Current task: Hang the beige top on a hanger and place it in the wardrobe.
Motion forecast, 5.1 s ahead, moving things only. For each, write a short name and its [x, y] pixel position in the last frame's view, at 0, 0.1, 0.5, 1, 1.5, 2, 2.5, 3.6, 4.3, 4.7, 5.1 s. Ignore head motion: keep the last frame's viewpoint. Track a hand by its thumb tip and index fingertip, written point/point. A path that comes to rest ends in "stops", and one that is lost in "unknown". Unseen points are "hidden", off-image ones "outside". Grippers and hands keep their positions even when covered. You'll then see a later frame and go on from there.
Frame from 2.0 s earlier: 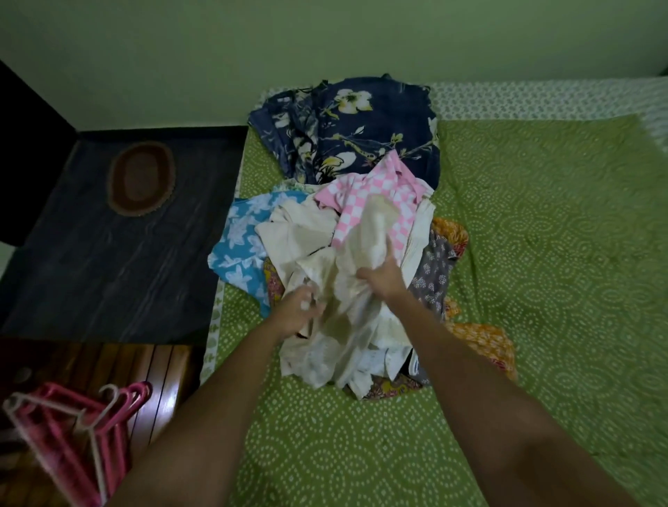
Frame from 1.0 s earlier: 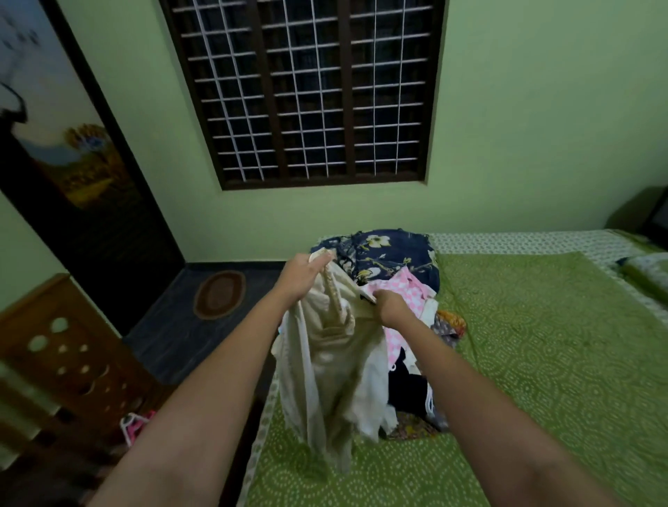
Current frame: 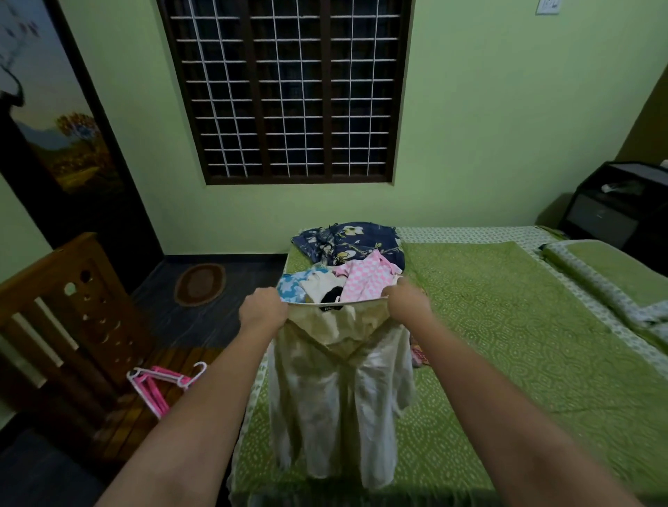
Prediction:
beige striped top: [338, 387] [339, 395] [355, 402] [349, 384] [349, 384] [349, 384] [349, 384] [356, 405] [357, 387] [354, 382] [355, 378]
white plastic hanger: [160, 387] [160, 387] [160, 387] [160, 387] [160, 387] [160, 387] [172, 398] [378, 331] [360, 330] [355, 316] [362, 310]
left hand: [278, 303]/[272, 302] [278, 317]/[270, 312] [281, 321]/[285, 335] [336, 238]/[321, 245] [252, 310]/[249, 317] [151, 395]/[153, 403] [151, 398]/[151, 406] [344, 336]/[343, 337] [332, 329]/[336, 314] [334, 314]/[328, 320] [340, 306]/[337, 310]
right hand: [400, 302]/[391, 299] [400, 317]/[393, 312] [414, 321]/[420, 327] [377, 250]/[391, 251] [313, 295]/[321, 300] [208, 354]/[209, 359] [199, 363]/[202, 363] [388, 324]/[386, 334] [358, 319]/[364, 325] [351, 305]/[354, 309] [344, 319]/[348, 320]

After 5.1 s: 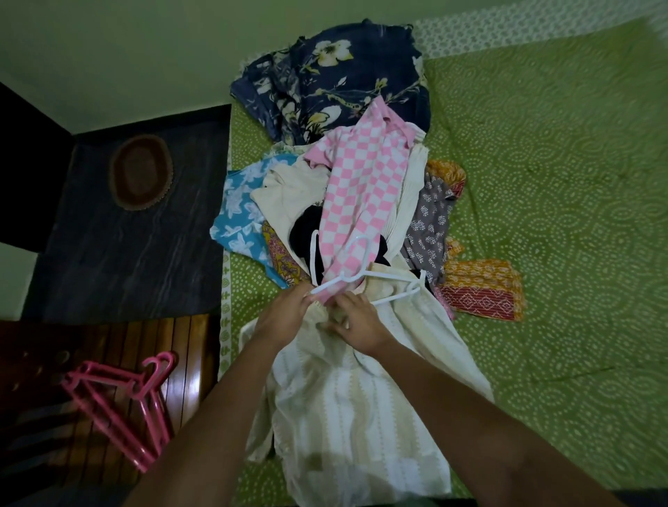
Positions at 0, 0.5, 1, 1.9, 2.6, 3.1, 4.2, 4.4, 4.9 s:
beige striped top: [355, 397] [328, 482] outside outside hidden hidden hidden hidden hidden
white plastic hanger: [357, 282] [361, 311] [396, 452] outside outside hidden hidden hidden hidden
left hand: [314, 294]/[310, 296] [294, 321]/[295, 320] [242, 436]/[254, 421] outside outside unknown
right hand: [323, 323]/[332, 310] [315, 394]/[333, 376] outside unknown

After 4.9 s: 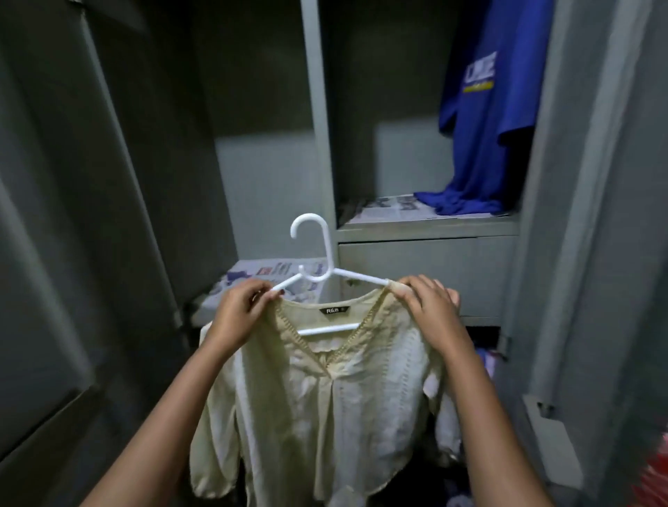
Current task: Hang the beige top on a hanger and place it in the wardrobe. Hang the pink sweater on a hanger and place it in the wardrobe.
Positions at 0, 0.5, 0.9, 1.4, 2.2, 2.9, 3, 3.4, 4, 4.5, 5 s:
beige striped top: [329, 402] [355, 276] [421, 176] [455, 122] [471, 125] [394, 100] [394, 100] [394, 100] [394, 100] hidden hidden
white plastic hanger: [329, 295] [346, 132] outside outside outside outside outside outside hidden hidden hidden
left hand: [274, 294]/[276, 296] [303, 164]/[313, 164] [324, 98]/[318, 74] [351, 46]/outside [351, 56]/[314, 9] [298, 150]/[300, 164] [287, 181]/[297, 194] [320, 263]/[345, 271] unknown
right hand: [396, 284]/[395, 287] [496, 160]/[499, 164] outside outside outside [378, 183]/[397, 193] [375, 217]/[398, 225] [426, 334]/[470, 344] unknown

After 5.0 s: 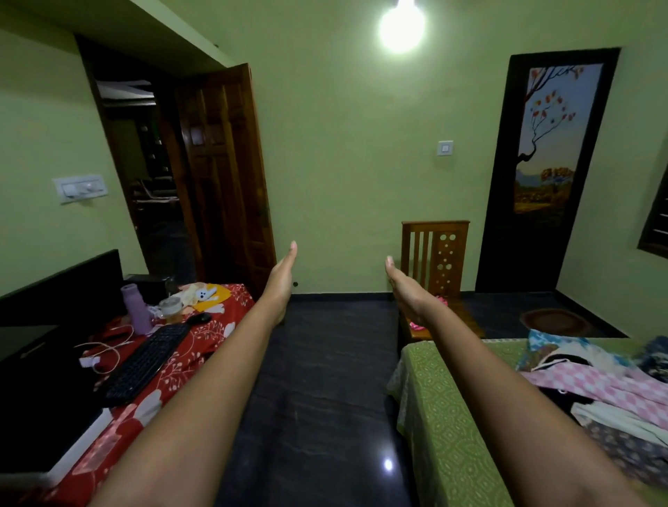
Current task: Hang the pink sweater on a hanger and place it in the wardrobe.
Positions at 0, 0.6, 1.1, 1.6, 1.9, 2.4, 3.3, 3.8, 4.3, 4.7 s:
pink checkered sweater: [605, 389] [605, 389] [605, 389] [605, 389] [605, 389] [605, 389] [628, 408] [562, 413] [560, 433] [556, 426]
left hand: [295, 241]/[294, 250] [317, 197]/[312, 202] [386, 192]/[387, 195] [465, 184]/[476, 188] [492, 204]/[505, 209] [550, 265]/[553, 274] [558, 371]/[557, 368] [510, 356]/[509, 360] [607, 368]/[615, 367] [582, 369]/[583, 372]
right hand: [385, 256]/[387, 262] [374, 203]/[377, 211] [434, 197]/[443, 206] [510, 211]/[529, 227] [533, 232]/[555, 253] [589, 299]/[594, 321] [594, 378]/[595, 391] [529, 374]/[529, 374] [616, 406]/[609, 418] [594, 392]/[597, 389]

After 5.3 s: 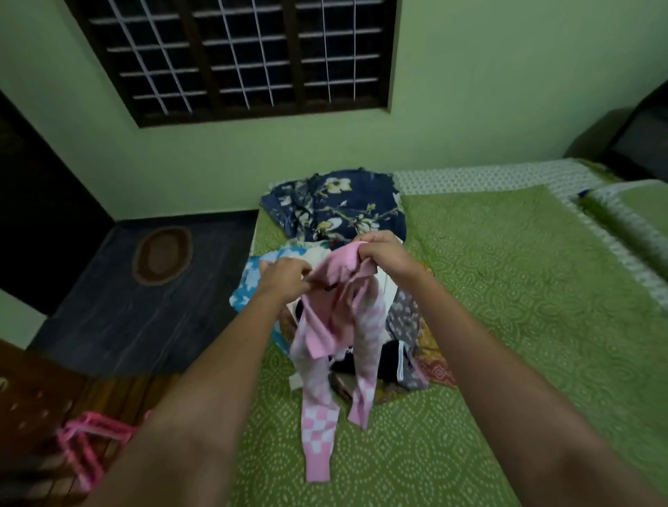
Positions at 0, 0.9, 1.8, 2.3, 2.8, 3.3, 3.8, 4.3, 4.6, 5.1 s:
pink checkered sweater: [336, 308] [342, 415] [357, 396] [357, 396] [357, 396] [357, 396] [357, 396] [367, 404] [364, 405] [360, 410]
pink plastic hanger: [94, 441] [94, 441] [94, 441] [94, 441] [108, 458] [122, 441] [325, 366] [404, 344] [373, 336] [371, 327]
left hand: [320, 281]/[309, 281] [180, 388]/[182, 431] [208, 347]/[199, 356] [30, 491]/[44, 499] [79, 476]/[81, 479] [99, 468]/[90, 471] [301, 376]/[297, 375] [326, 329]/[319, 336] [342, 337]/[336, 344] [343, 334]/[338, 332]
right hand: [362, 258]/[355, 259] [474, 384]/[488, 397] [317, 325]/[324, 328] [141, 420]/[145, 427] [154, 412]/[167, 410] [155, 411]/[156, 411] [335, 356]/[329, 361] [414, 340]/[416, 347] [369, 330]/[371, 334] [366, 323]/[367, 321]

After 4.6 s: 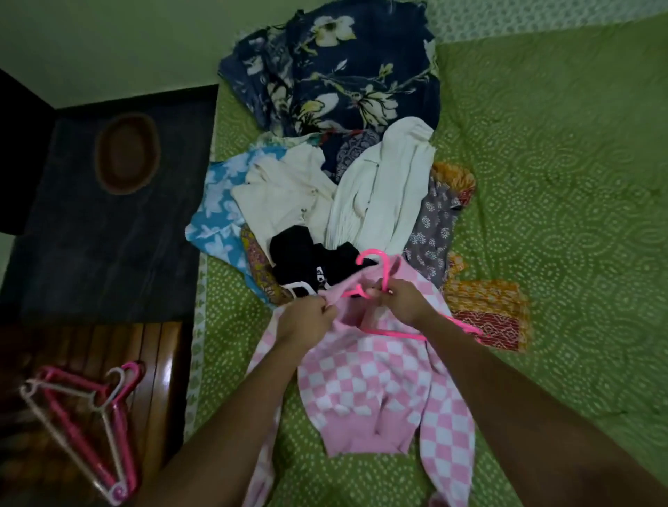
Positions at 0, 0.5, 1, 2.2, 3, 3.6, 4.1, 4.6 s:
pink checkered sweater: [365, 366] [361, 364] [359, 364] [360, 364] [349, 354] [363, 359] [410, 364] outside
pink plastic hanger: [376, 308] [373, 294] [362, 296] [352, 278] [341, 260] [346, 298] [454, 428] hidden
left hand: [330, 306]/[318, 321] [334, 295]/[327, 288] [322, 296]/[304, 284] [317, 285]/[312, 272] [312, 275]/[309, 281] [298, 308]/[304, 302] [356, 383]/[367, 375] unknown
right hand: [372, 293]/[373, 301] [367, 282]/[368, 282] [348, 280]/[346, 280] [384, 313]/[383, 304] [374, 263]/[398, 270] [460, 286]/[454, 292] outside/[658, 471] unknown

